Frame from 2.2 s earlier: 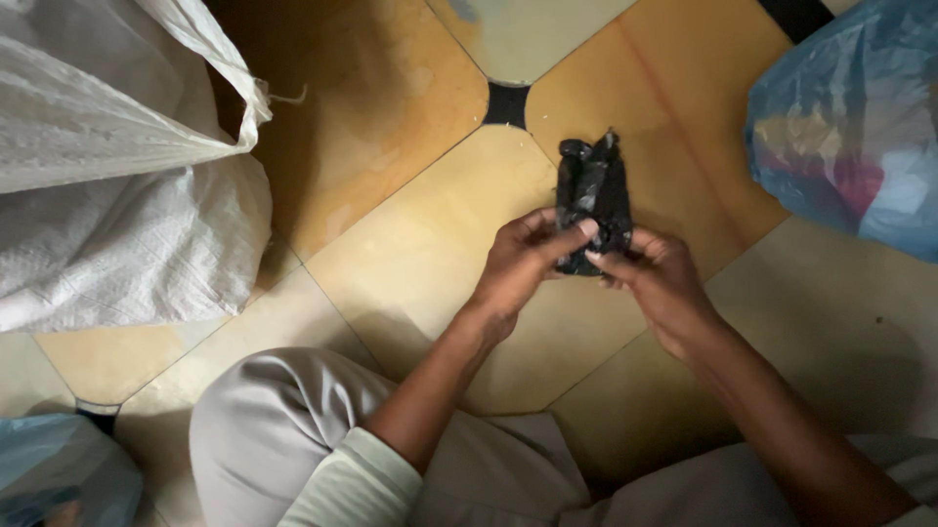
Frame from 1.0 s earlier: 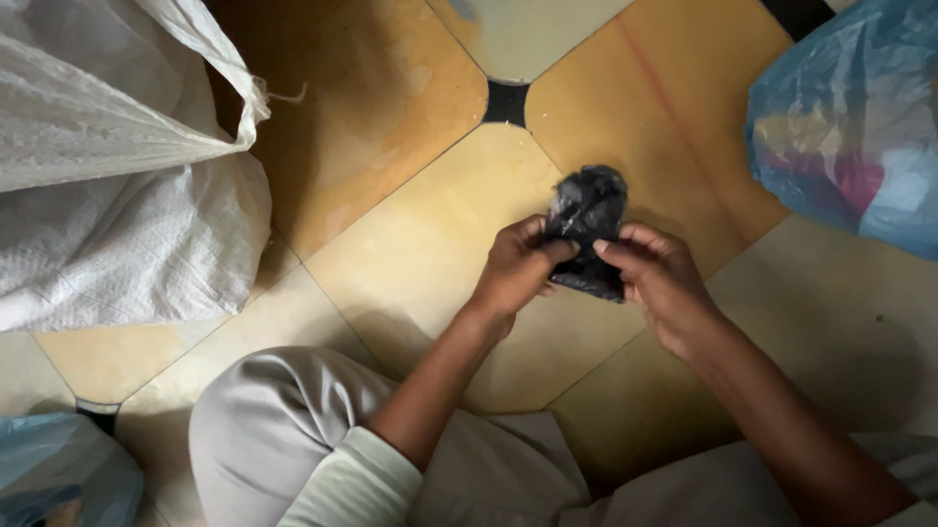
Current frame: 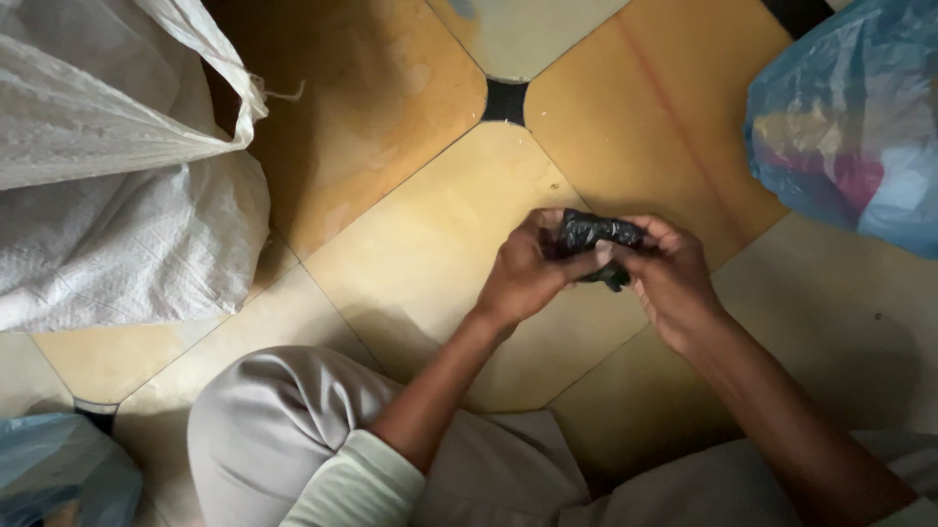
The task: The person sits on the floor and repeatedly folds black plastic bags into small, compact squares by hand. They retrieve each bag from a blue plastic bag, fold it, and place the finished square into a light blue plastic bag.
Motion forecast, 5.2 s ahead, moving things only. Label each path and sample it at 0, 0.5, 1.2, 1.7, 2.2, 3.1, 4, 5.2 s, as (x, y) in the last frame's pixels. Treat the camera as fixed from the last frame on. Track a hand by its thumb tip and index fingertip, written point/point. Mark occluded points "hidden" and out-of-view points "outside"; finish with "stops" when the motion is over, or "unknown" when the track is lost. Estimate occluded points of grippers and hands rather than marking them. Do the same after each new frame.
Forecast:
black plastic bag: (598, 242) (589, 231) (577, 233) (575, 239) (599, 237) stops
left hand: (596, 257)/(575, 231) (562, 235)/(543, 224) (577, 258)/(574, 216) (568, 253)/(574, 217) (581, 251)/(576, 246) (573, 254)/(578, 239) (588, 240)/(585, 229) (582, 249)/(582, 232)
right hand: (605, 244)/(605, 225) (611, 246)/(634, 226) (586, 275)/(588, 217) (603, 253)/(605, 240) (603, 247)/(606, 219) (606, 256)/(605, 234) (604, 240)/(600, 235) (602, 254)/(598, 229)

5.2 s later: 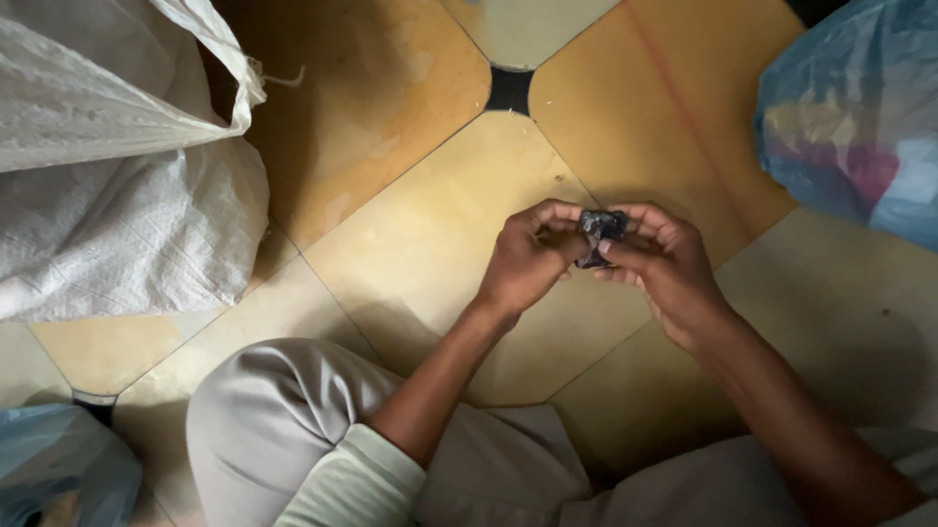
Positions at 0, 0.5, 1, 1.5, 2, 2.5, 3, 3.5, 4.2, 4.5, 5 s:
black plastic bag: (599, 233) (592, 245) (592, 222) (594, 241) (596, 221) (593, 242) (593, 227) (594, 229) (600, 225) (648, 187) hidden
left hand: (587, 240)/(587, 222) (579, 238)/(592, 227) (588, 228)/(584, 209) (584, 235)/(592, 226) (596, 237)/(595, 228) (585, 238)/(594, 230) (591, 237)/(596, 210) (580, 233)/(578, 220) (566, 217)/(569, 203) (656, 208)/(651, 170) unknown
right hand: (607, 244)/(604, 219) (612, 242)/(607, 238) (601, 242)/(596, 214) (610, 244)/(605, 236) (617, 235)/(613, 207) (608, 240)/(606, 229) (602, 247)/(599, 216) (605, 239)/(600, 221) (609, 239)/(605, 221) (663, 210)/(667, 164) unknown

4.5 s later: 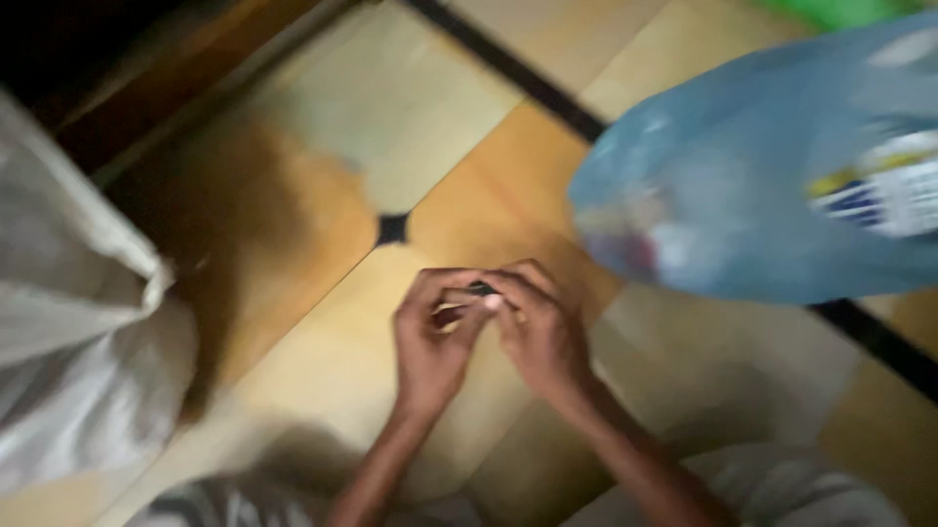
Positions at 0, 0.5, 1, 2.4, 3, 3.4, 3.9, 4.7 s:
black plastic bag: (482, 288) outside (923, 140) hidden hidden hidden hidden hidden
black plastic bag: hidden hidden hidden hidden hidden outside (447, 256) (502, 257)
light blue plastic bag with packets: (769, 176) (769, 176) (799, 168) (704, 179) stops
left hand: (491, 302)/(479, 277) outside (872, 151)/outside outside outside outside (391, 246)/(380, 226) (484, 265)/(463, 235)
right hand: (497, 302)/(484, 272) outside outside outside (14, 443)/outside (16, 425)/outside (438, 277)/(455, 225) (546, 244)/(543, 255)

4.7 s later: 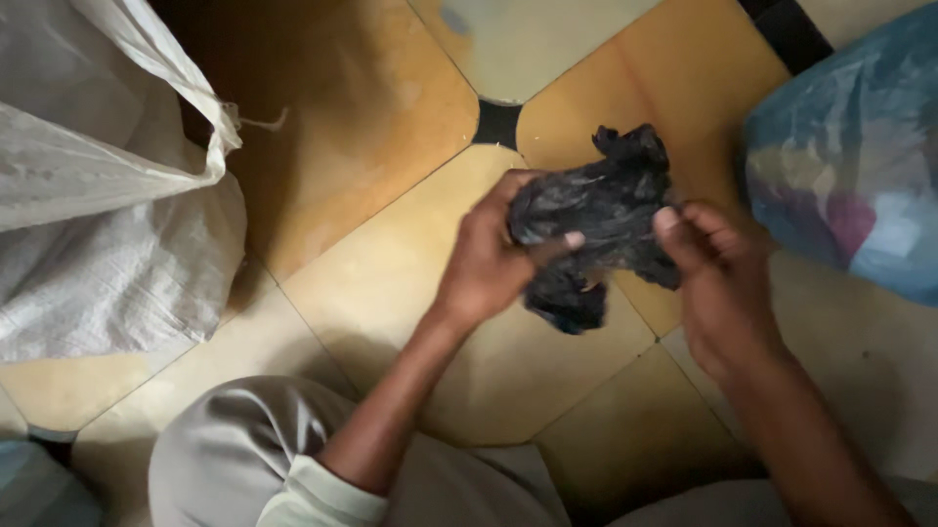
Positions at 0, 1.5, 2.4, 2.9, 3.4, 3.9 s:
black plastic bag: (598, 222) (609, 212) (608, 230) (593, 301) (599, 247) (594, 223)
left hand: (576, 231)/(553, 179) (466, 226)/(498, 174) (481, 179)/(484, 182) (569, 265)/(573, 221) (501, 194)/(480, 174) (466, 161)/(481, 157)
right hand: (664, 217)/(652, 230) (719, 195)/(708, 170) (744, 187)/(731, 160) (677, 211)/(666, 213) (702, 210)/(692, 199) (728, 175)/(681, 181)

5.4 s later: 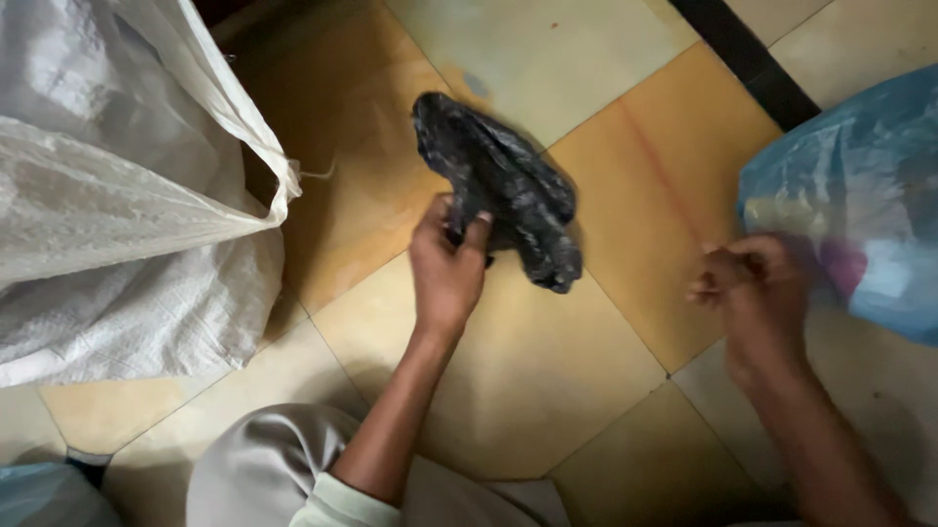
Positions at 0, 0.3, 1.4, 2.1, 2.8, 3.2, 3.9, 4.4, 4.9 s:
black plastic bag: (498, 183) (596, 223) (602, 253) (611, 244) (599, 294) (562, 215) (612, 248) (630, 271) (603, 246)
left hand: (485, 222)/(482, 205) (534, 257)/(545, 210) (513, 227)/(489, 205) (533, 256)/(531, 191) (564, 270)/(561, 227) (537, 246)/(543, 227) (519, 266)/(496, 206) (535, 277)/(503, 216) (508, 234)/(489, 212)
right hand: (709, 251)/(721, 247) (688, 246)/(639, 256) (708, 241)/(717, 223) (671, 272)/(675, 216) (697, 263)/(686, 217) (646, 271)/(596, 279) (693, 246)/(691, 230) (687, 255)/(685, 229) (664, 259)/(748, 191)

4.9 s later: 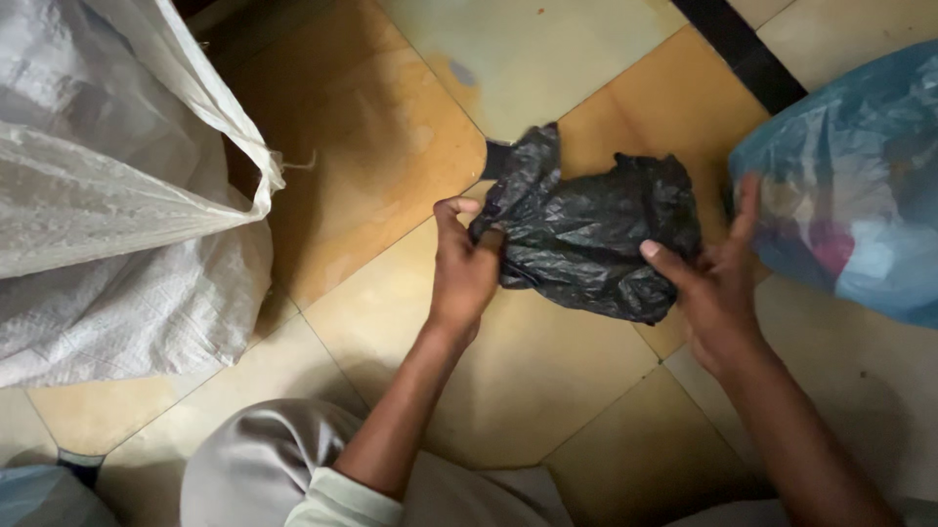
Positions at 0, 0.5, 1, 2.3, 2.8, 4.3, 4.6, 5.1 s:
black plastic bag: (589, 237) (607, 220) (599, 222) (599, 220) (591, 224) (592, 245) (596, 238) (596, 211)
left hand: (496, 228)/(476, 207) (551, 254)/(489, 175) (546, 298)/(562, 207) (532, 253)/(531, 193) (492, 248)/(503, 208) (518, 236)/(513, 215) (493, 238)/(501, 217) (513, 245)/(502, 179)
right hand: (650, 248)/(730, 178) (706, 224)/(726, 186) (684, 227)/(734, 174) (646, 265)/(647, 213) (648, 258)/(659, 221) (673, 236)/(679, 229) (691, 242)/(695, 228) (679, 244)/(689, 196)

